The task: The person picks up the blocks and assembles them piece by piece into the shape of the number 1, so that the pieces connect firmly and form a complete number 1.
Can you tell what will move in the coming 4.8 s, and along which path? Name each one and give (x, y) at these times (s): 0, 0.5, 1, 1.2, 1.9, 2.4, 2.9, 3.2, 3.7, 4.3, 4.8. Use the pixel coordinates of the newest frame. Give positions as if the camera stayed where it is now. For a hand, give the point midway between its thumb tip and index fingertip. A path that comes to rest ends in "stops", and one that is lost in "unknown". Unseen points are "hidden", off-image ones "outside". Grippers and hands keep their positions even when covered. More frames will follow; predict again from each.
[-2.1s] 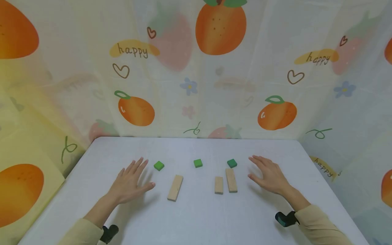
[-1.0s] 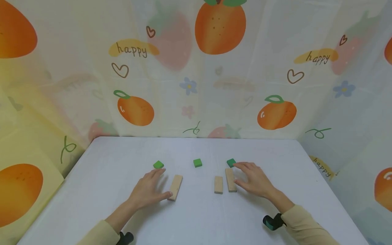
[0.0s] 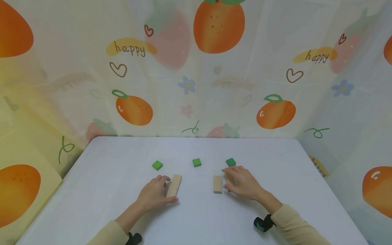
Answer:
long wooden block: (174, 187) (174, 187) (175, 187) (175, 187) (174, 185) (172, 183) (177, 185) (183, 189) (194, 198) (203, 207) (205, 210)
left hand: (171, 189) (170, 190) (170, 192) (169, 192) (165, 190) (162, 187) (166, 188) (172, 191) (181, 199) (191, 206) (194, 209)
right hand: (219, 178) (216, 180) (214, 181) (213, 182) (214, 183) (214, 182) (214, 180) (214, 179) (214, 178) (212, 178) (211, 179)

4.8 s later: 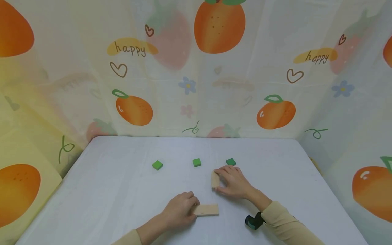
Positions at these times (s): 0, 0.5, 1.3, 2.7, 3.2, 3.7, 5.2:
short wooden block: (216, 180) (214, 183) (210, 190) (207, 195) stops
right hand: (211, 179) (210, 182) (205, 189) (202, 195) (202, 194) (203, 193) (226, 175)

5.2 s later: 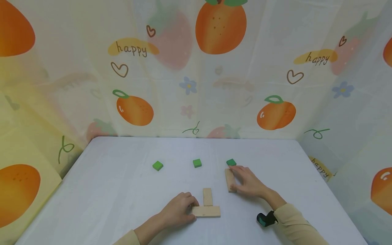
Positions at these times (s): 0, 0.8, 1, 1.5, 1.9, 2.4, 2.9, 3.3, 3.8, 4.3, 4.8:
long wooden block: (230, 180) (230, 180) (231, 180) (231, 180) (230, 180) (229, 178) (223, 177) (218, 175) (213, 174) (209, 175) (207, 176)
right hand: (226, 175) (226, 177) (227, 178) (226, 179) (226, 179) (224, 176) (219, 175) (214, 174) (209, 173) (204, 174) (202, 175)

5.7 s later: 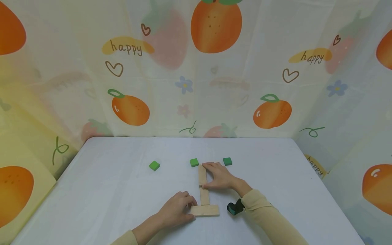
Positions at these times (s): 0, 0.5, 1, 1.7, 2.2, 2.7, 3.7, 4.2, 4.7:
right hand: (199, 174) (199, 174) (199, 173) (200, 173) (200, 173) (205, 166) (224, 159) stops

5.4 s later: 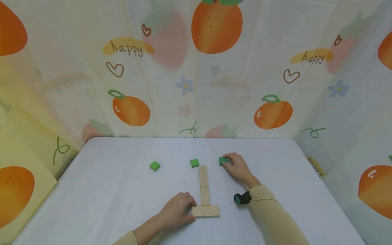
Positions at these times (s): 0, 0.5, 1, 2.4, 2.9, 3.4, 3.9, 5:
dark green square block: (224, 161) (217, 159) (210, 160) (205, 162) stops
right hand: (219, 160) (213, 159) (207, 158) (203, 159) stops

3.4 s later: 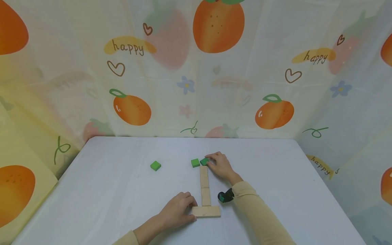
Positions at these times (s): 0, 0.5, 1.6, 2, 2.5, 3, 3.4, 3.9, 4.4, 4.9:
left hand: (193, 212) (193, 212) (192, 196) (191, 179) (189, 168) (189, 162) stops

